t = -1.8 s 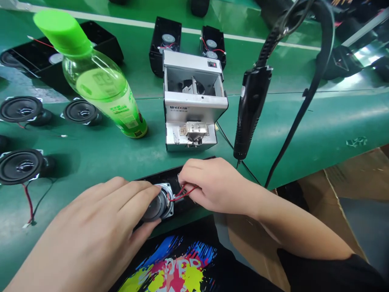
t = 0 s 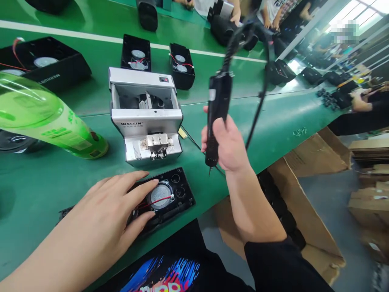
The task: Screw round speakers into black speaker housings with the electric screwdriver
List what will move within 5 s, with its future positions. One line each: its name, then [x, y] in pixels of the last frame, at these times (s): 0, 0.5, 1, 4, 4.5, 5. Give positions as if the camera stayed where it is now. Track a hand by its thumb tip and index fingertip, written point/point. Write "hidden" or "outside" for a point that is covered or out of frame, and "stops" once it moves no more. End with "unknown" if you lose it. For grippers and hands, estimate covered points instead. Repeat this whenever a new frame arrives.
black electric screwdriver: [218, 116] [250, 104] [251, 107] hidden hidden hidden
black speaker housing: [141, 208] [132, 209] [132, 209] [131, 212] [135, 209] [138, 211]
left hand: [148, 205]/[157, 185] [150, 205]/[160, 189] [148, 205]/[158, 189] [156, 213]/[157, 201] [157, 211]/[159, 196] [155, 212]/[160, 194]
right hand: [213, 114]/[202, 112] [254, 110]/[225, 111] [255, 116]/[227, 116] unknown

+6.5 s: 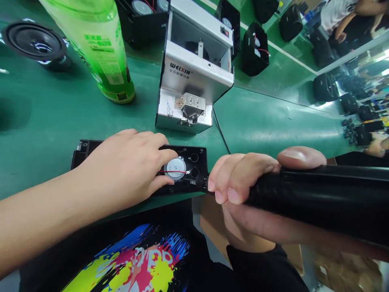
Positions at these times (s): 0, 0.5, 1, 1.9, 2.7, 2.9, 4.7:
left hand: [165, 177]/[168, 164] [165, 176]/[169, 162] [166, 176]/[171, 162] [152, 212]/[170, 193] [153, 203]/[167, 191] [155, 202]/[168, 189] [130, 176]/[142, 161]

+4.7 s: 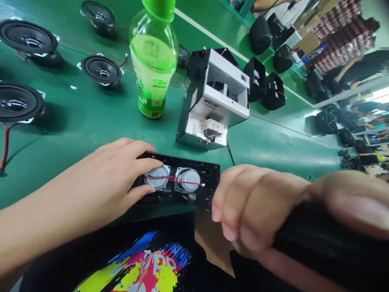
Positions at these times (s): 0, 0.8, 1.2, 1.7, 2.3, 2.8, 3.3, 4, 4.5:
black electric screwdriver: hidden [261, 268] hidden hidden [373, 96] hidden hidden hidden hidden
left hand: [153, 182]/[162, 169] [152, 186]/[162, 170] [147, 188]/[159, 174] [150, 185]/[159, 168] [150, 185]/[158, 168] [150, 181]/[157, 170] [150, 183]/[157, 170] [148, 184]/[157, 170] [149, 188]/[164, 170]

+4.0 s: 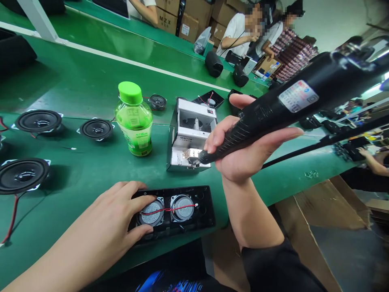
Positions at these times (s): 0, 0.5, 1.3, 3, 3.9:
black electric screwdriver: [286, 105] [231, 157] [211, 163] hidden [176, 268]
right hand: [339, 98]/[226, 99] [266, 154]/[194, 146] [228, 176]/[167, 169] unknown

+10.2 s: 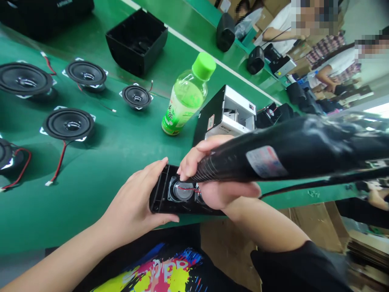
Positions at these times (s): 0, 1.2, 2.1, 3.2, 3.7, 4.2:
black electric screwdriver: hidden [293, 257] [235, 273] hidden [305, 173] [269, 170]
black speaker housing: [190, 192] [191, 194] [194, 192] [197, 208] [233, 124] [266, 47]
round speaker with red wire: [201, 195] [201, 195] hidden [215, 210] [241, 115] [257, 53]
left hand: [177, 216]/[167, 159] [174, 216]/[167, 159] [179, 219]/[171, 158] [148, 209]/[179, 172] unknown

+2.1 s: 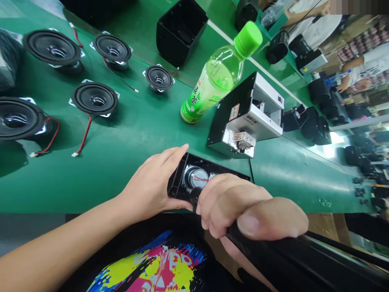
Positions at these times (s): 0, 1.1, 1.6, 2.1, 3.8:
black electric screwdriver: [289, 260] hidden [337, 175] [292, 169] [289, 167]
black speaker housing: [207, 182] [213, 196] [263, 113] [314, 27] [312, 59]
round speaker with red wire: hidden [235, 201] [272, 105] [298, 37] [322, 57]
left hand: [190, 206]/[190, 144] [161, 192]/[197, 159] unknown

